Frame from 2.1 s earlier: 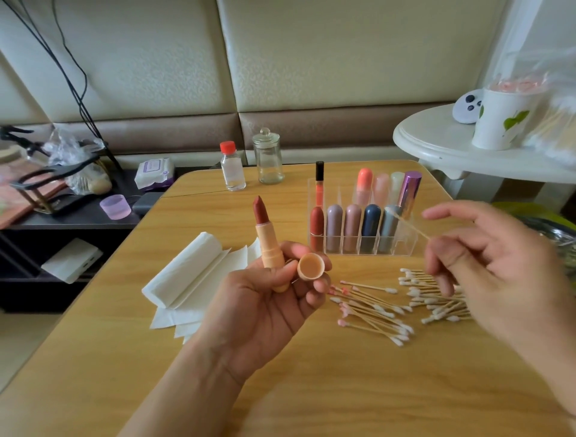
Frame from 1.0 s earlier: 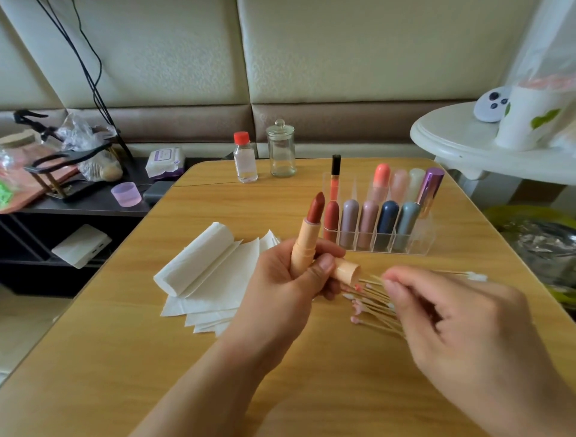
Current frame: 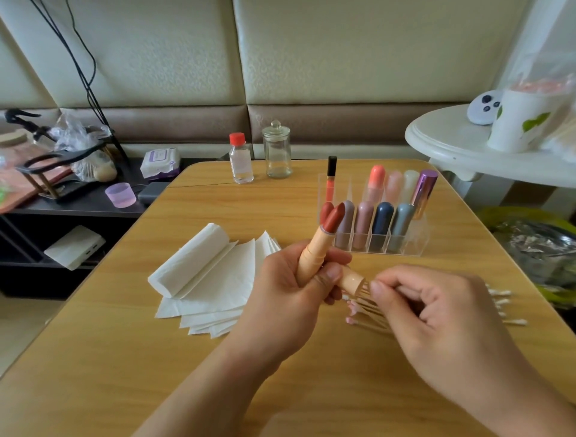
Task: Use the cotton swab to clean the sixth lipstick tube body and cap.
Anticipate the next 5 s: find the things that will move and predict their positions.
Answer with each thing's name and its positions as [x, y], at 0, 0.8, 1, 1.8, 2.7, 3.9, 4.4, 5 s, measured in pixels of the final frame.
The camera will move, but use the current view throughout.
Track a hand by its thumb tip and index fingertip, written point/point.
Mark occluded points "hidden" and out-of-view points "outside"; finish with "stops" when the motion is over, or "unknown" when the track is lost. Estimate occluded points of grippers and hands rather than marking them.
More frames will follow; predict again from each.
peach lipstick tube: [318, 247] [302, 239] [292, 236] [305, 238] [327, 253] [200, 212] [189, 218] [273, 220]
peach lipstick cap: [350, 281] [336, 274] [330, 266] [343, 271] [361, 292] [246, 213] [231, 215] [311, 244]
wooden cotton swab: [367, 289] [376, 286] [388, 282] [388, 285] [378, 300] [387, 283] hidden hidden
crumpled stained tissue: hidden hidden [297, 287] [297, 287] [297, 287] [297, 287] [271, 271] [328, 234]
left hand: [334, 266]/[346, 263] [320, 259]/[337, 257] [321, 255]/[336, 252] [327, 265]/[339, 261] [343, 275]/[353, 276] [232, 215]/[244, 206] [222, 215]/[229, 208] [303, 233]/[315, 235]
right hand: [365, 291]/[362, 315] [367, 311]/[375, 341] [403, 301]/[404, 326] [394, 288]/[393, 305] [370, 307]/[385, 329] [390, 293]/[392, 300] [262, 259]/[297, 260] [339, 244]/[334, 230]

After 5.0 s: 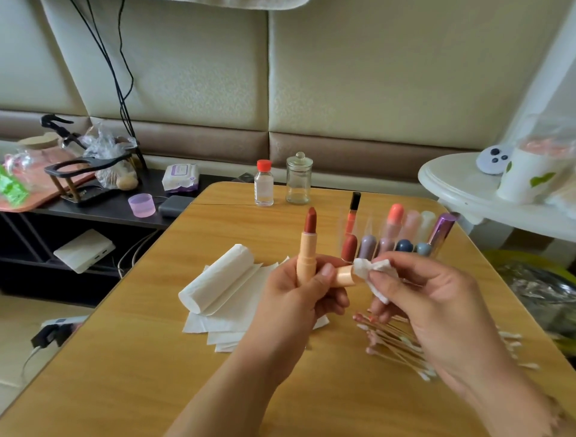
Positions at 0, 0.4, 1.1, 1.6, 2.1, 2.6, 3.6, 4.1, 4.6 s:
peach lipstick tube: [308, 250] [307, 254] [313, 254] [311, 257] [334, 272] [323, 265] [322, 264] [335, 276] [335, 272]
peach lipstick cap: [343, 276] [343, 278] [353, 283] [348, 288] [370, 302] [359, 299] [355, 289] [362, 296] [368, 292]
crumpled stained tissue: [375, 273] [373, 280] [389, 287] [377, 293] [392, 313] [389, 304] [383, 288] [392, 293] [402, 299]
left hand: [335, 265]/[347, 268] [331, 271]/[344, 272] [337, 270]/[345, 274] [341, 275]/[349, 282] [355, 286]/[360, 288] [344, 281]/[351, 282] [342, 280]/[353, 277] [349, 291]/[360, 284] [349, 283]/[361, 277]
right hand: [369, 278]/[366, 265] [377, 282]/[358, 274] [382, 294]/[377, 278] [364, 297]/[359, 281] [380, 319]/[383, 311] [368, 303]/[366, 321] [381, 288]/[378, 281] [375, 292]/[367, 306] [413, 314]/[400, 303]

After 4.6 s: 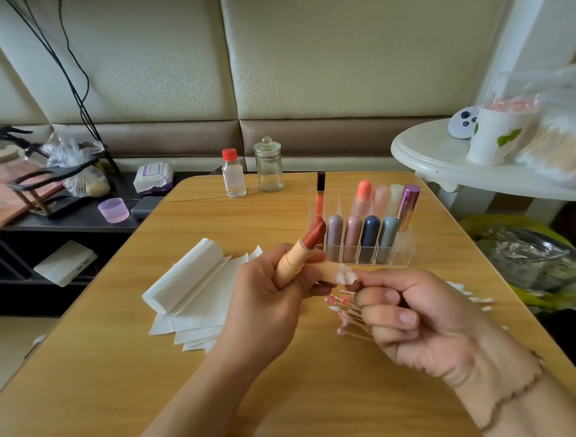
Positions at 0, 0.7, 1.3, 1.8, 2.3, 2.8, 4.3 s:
peach lipstick tube: [296, 256] [234, 231] [278, 247] [290, 252] [304, 254] [307, 265] [444, 218]
peach lipstick cap: [330, 272] [271, 242] [383, 249] [360, 259] [372, 256] [371, 274] [416, 223]
crumpled stained tissue: [347, 277] [293, 328] [296, 330] stops
left hand: [312, 265]/[322, 258] [273, 239]/[287, 226] [314, 258]/[342, 231] [326, 262]/[341, 223] [294, 251]/[324, 238] [305, 249]/[304, 258] [232, 224]/[247, 214]
right hand: [360, 290]/[357, 280] [298, 318]/[312, 321] [368, 255]/[340, 252] [321, 281]/[312, 256] [337, 251]/[324, 269] [303, 296]/[338, 265] [425, 227]/[447, 191]

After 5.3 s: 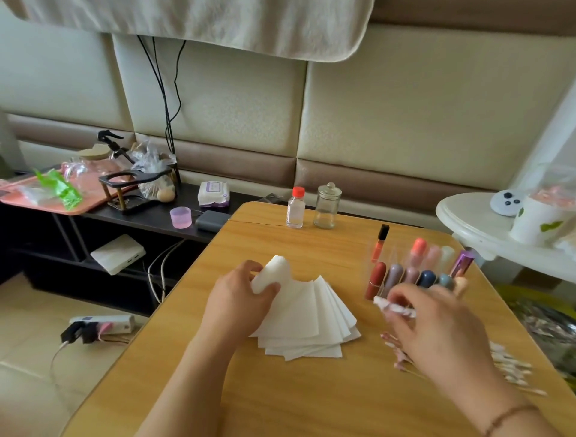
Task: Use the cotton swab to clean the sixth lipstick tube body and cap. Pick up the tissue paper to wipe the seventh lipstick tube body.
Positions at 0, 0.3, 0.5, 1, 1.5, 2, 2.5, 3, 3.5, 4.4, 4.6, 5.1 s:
white tissue roll: [268, 276] [253, 264] [250, 262] [291, 289] [320, 288] [307, 298] stops
square white tissue sheet: [295, 311] [295, 311] [296, 310] [392, 298] [446, 412] [464, 411] stops
gold lipstick tube with frosted base: [455, 273] [455, 273] [455, 273] [455, 273] [455, 273] [460, 270] [441, 303] [406, 290] [342, 273] [398, 282] [405, 282] [399, 289]
metallic purple lipstick cap: [462, 263] [462, 263] [462, 263] [462, 263] [462, 263] [465, 257] [460, 288] [507, 263] [380, 355] hidden hidden hidden
left hand: [275, 280]/[261, 265] [258, 263]/[244, 250] [257, 266]/[240, 248] [303, 296]/[294, 264] [328, 289]/[309, 261] [413, 296]/[406, 274] [469, 314]/[457, 293] [418, 282]/[412, 287] [343, 274]/[354, 264] [401, 279]/[412, 280] [406, 283]/[424, 277] [395, 281]/[414, 279]
right hand: [377, 322]/[384, 314] [311, 308]/[322, 296] [293, 303]/[307, 284] [421, 296]/[418, 273] [479, 428]/[471, 399] [456, 251]/[460, 252] [471, 284]/[445, 274] [528, 259]/[500, 257] [353, 377]/[376, 350] [434, 352]/[416, 339] [411, 317]/[409, 314] [411, 323]/[409, 331]

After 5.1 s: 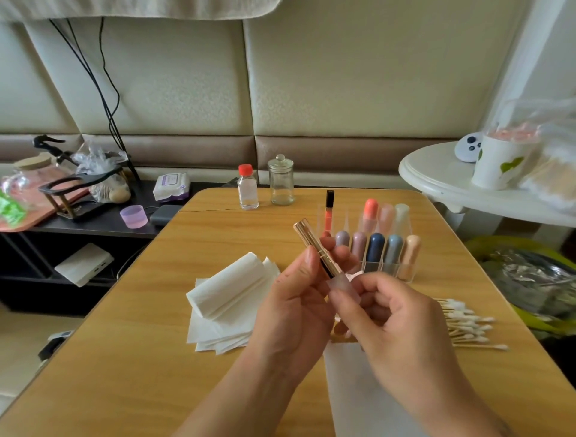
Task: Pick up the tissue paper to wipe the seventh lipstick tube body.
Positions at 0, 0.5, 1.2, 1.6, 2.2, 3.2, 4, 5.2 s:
square white tissue sheet: [364, 395] [364, 395] [364, 395] [364, 395] [402, 266] [389, 285] [370, 266] [367, 257]
gold lipstick tube with frosted base: [324, 259] [327, 267] [333, 268] [325, 255] [339, 256] [291, 249] [349, 267] [373, 278]
left hand: [318, 251]/[339, 245] [324, 255]/[338, 254] [335, 261]/[347, 255] [327, 249]/[348, 241] [347, 251]/[360, 243] [352, 278]/[324, 271] [349, 266]/[364, 265] [363, 273]/[382, 282]
right hand: [333, 296]/[338, 304] [367, 268]/[332, 314] [355, 275]/[358, 343] [351, 295]/[357, 366] [426, 269]/[414, 292] [434, 225]/[369, 242] [397, 241]/[376, 232] [377, 255]/[362, 246]

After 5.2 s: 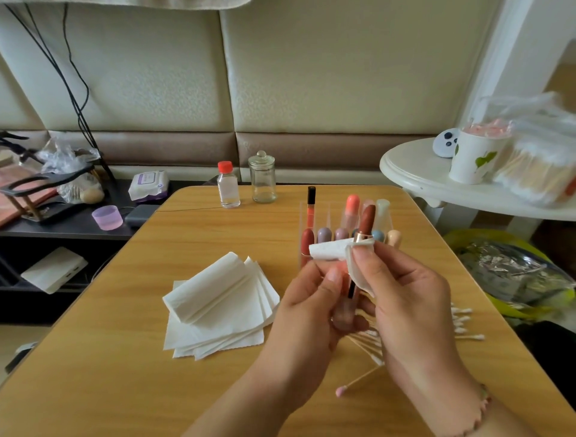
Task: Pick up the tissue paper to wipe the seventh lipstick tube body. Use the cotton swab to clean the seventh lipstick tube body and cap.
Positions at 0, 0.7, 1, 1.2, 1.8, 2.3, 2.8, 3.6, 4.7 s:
square white tissue sheet: [347, 254] [350, 257] [347, 257] [346, 256] [348, 261] [360, 255] [357, 279] [317, 331] [304, 355]
gold lipstick tube with frosted base: [354, 275] [363, 254] [366, 266] [366, 268] [368, 272] [303, 230] [290, 229] [295, 242] [335, 267]
wooden cotton swab: hidden hidden hidden hidden hidden hidden hidden [414, 293] [400, 272]
left hand: [344, 270]/[363, 278] [370, 287]/[368, 287] [378, 302]/[372, 299] [383, 308]/[361, 296] [385, 313]/[373, 307] [326, 257]/[323, 262] [328, 259]/[337, 253] [310, 295]/[318, 278] [339, 276]/[339, 279]
right hand: [357, 251]/[342, 243] [364, 256]/[348, 241] [365, 258]/[347, 245] [367, 256]/[348, 245] [359, 260]/[351, 250] [391, 243]/[363, 235] [395, 241]/[354, 243] [387, 285]/[385, 277] [385, 268]/[384, 271]

